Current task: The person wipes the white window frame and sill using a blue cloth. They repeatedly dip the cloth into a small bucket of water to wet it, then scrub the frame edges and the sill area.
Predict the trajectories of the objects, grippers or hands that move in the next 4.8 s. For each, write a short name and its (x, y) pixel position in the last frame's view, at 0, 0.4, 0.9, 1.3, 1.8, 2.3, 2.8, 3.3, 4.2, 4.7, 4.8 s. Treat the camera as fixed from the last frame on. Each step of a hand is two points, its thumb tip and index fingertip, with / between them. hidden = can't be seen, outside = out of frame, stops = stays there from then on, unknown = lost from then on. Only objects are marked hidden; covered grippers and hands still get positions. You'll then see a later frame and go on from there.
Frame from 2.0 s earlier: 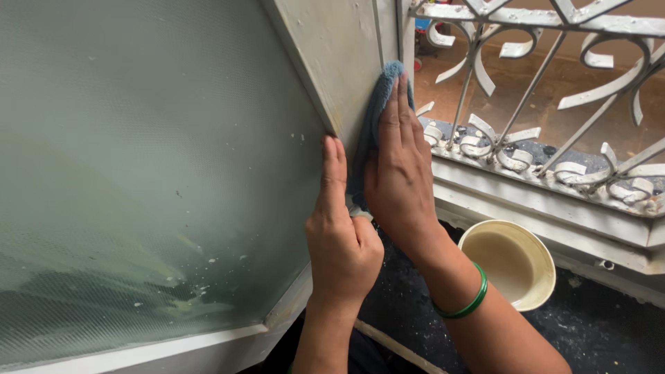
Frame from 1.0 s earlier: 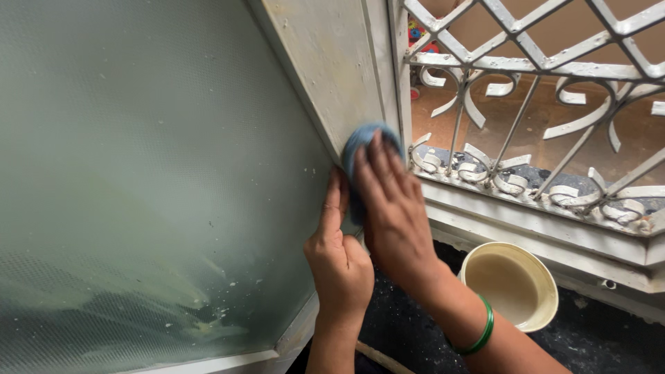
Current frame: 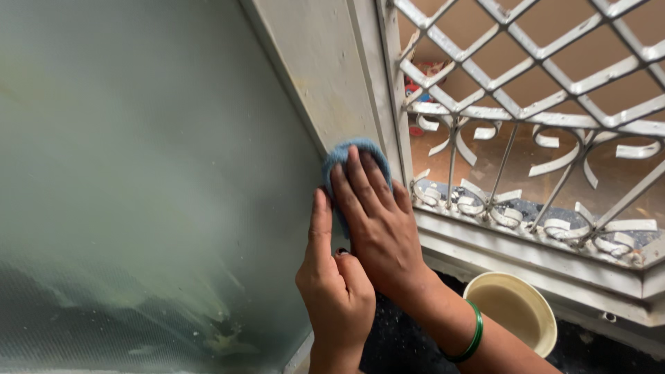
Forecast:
blue cloth: (353, 166) (377, 148) (364, 105) (361, 184) (348, 135) (378, 120) (387, 123) (397, 61) (407, 50) outside outside
left hand: (335, 252)/(315, 193) (347, 247)/(318, 183) (343, 248)/(312, 180) (340, 263)/(313, 199) (338, 259)/(318, 195) (373, 220)/(351, 153) (372, 212)/(340, 136) (394, 195)/(367, 116) (397, 160)/(361, 26) (431, 137)/outside (439, 127)/outside
right hand: (346, 215)/(339, 164) (373, 189)/(377, 132) (352, 160)/(364, 94) (367, 195)/(370, 154) (349, 135)/(366, 105) (379, 134)/(381, 84) (388, 158)/(391, 101) (380, 89)/(417, 2) (400, 65)/outside outside outside

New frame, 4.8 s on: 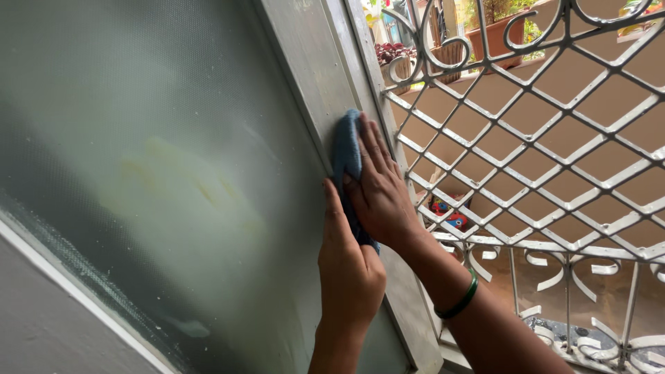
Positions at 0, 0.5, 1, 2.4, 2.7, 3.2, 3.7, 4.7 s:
blue cloth: (348, 161) (355, 143) (363, 109) (370, 250) (380, 294) (402, 323) (414, 347) (397, 341)
left hand: (356, 241)/(324, 184) (352, 217)/(324, 149) (367, 210)/(331, 139) (369, 323)/(353, 274) (371, 349)/(359, 304) outside/(384, 343) outside/(373, 337) outside/(374, 341)
right hand: (347, 176)/(359, 128) (350, 161)/(364, 111) (351, 135)/(366, 79) (374, 240)/(382, 243) (386, 287)/(392, 290) (398, 329)/(412, 307) (418, 352)/(430, 331) (394, 362)/(394, 340)

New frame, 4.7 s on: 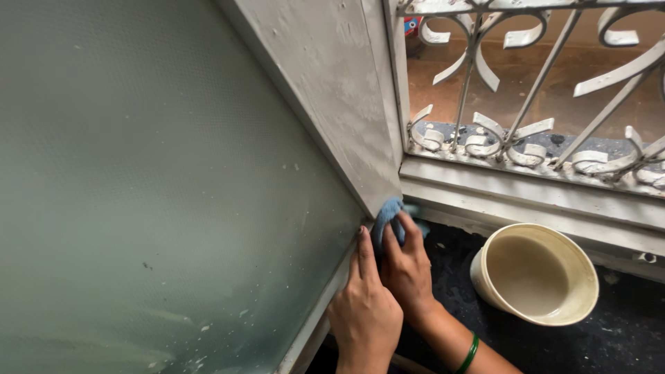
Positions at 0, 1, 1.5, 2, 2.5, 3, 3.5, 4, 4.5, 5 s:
blue cloth: (389, 220) (385, 221) (385, 217) (378, 213) (385, 219) (400, 198) (393, 208) (392, 215) (393, 219) (400, 214)
left hand: (372, 283)/(356, 229) (368, 271)/(354, 225) (369, 265)/(355, 226) (369, 261)/(354, 225) (363, 269)/(349, 224) (363, 267)/(350, 222) (366, 267)/(354, 223) (372, 260)/(358, 227) (372, 267)/(363, 223) (377, 268)/(366, 222)
right hand: (385, 248)/(384, 221) (384, 244)/(382, 215) (375, 244)/(380, 212) (372, 241)/(379, 210) (397, 234)/(394, 197) (411, 201)/(413, 170) (405, 197)/(392, 179) (386, 241)/(389, 207) (395, 235)/(395, 210) (396, 230)/(395, 205)

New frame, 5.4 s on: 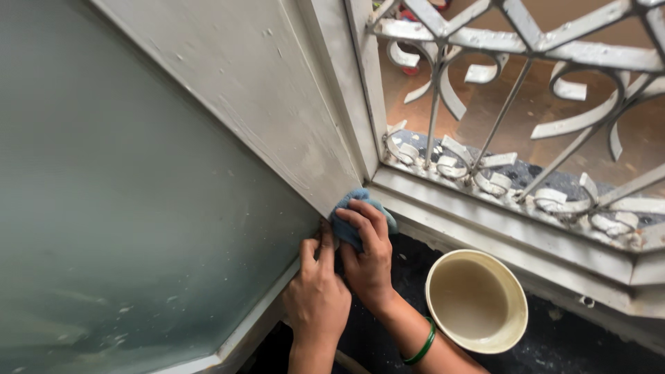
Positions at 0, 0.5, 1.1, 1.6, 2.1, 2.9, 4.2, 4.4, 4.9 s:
blue cloth: (356, 216) (359, 215) (474, 240) (471, 244) (408, 184) (400, 169) (397, 187) (385, 176) (384, 182)
small cream plastic bucket: (476, 300) (476, 300) (476, 300) (457, 311) (360, 310) stops
left hand: (332, 264)/(325, 222) (336, 270)/(325, 223) (471, 303)/(443, 250) (413, 297)/(415, 269) (357, 281)/(356, 263) (360, 286)/(354, 266) (357, 281)/(349, 261) stops
right hand: (348, 241)/(343, 215) (349, 238)/(347, 213) (475, 253)/(472, 224) (480, 253)/(482, 227) (404, 196)/(407, 171) (399, 191)/(398, 177) (403, 210)/(392, 177) (386, 189)/(380, 159) (393, 196)/(388, 181)

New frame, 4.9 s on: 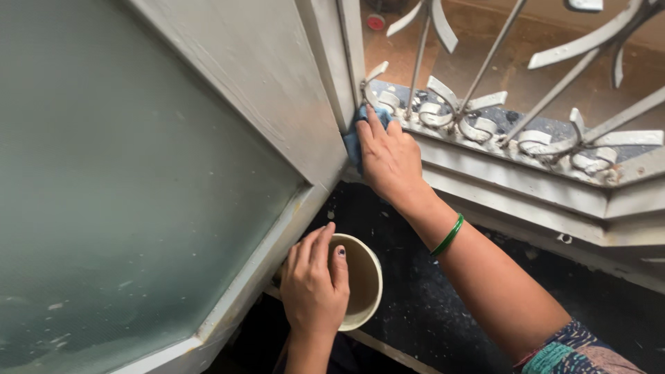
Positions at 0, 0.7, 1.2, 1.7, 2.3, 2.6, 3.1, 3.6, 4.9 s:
blue cloth: (362, 135) (417, 154) (418, 158) (456, 169) (444, 171) (453, 181) (459, 175) (423, 159) (390, 216)
small cream plastic bucket: (341, 282) (341, 282) (341, 282) (341, 282) (341, 282) (341, 282) (341, 282) (341, 282) (355, 268)
left hand: (339, 249)/(330, 227) (414, 226)/(399, 199) (413, 223)/(406, 205) (409, 221)/(406, 206) (412, 222)/(410, 205) (410, 222)/(410, 207) (408, 225)/(410, 212) (409, 230)/(409, 214) (333, 267)/(312, 234)
right hand: (372, 151)/(366, 133) (428, 172)/(430, 132) (432, 168)/(435, 129) (478, 184)/(485, 138) (458, 168)/(482, 121) (485, 186)/(492, 140) (488, 161)/(510, 117) (433, 165)/(431, 120) (394, 228)/(389, 204)

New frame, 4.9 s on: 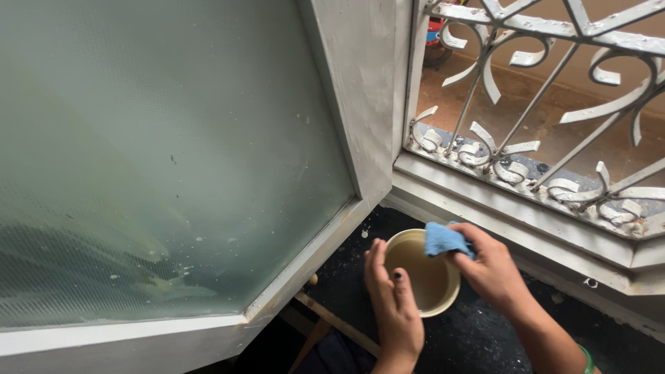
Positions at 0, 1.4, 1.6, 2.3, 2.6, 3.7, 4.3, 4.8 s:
blue cloth: (447, 240) outside outside outside outside outside outside outside
small cream plastic bucket: (420, 272) outside stops
left hand: (399, 270)/(378, 243) outside outside outside outside outside outside outside
right hand: (450, 251)/(446, 229) outside outside outside outside outside outside outside

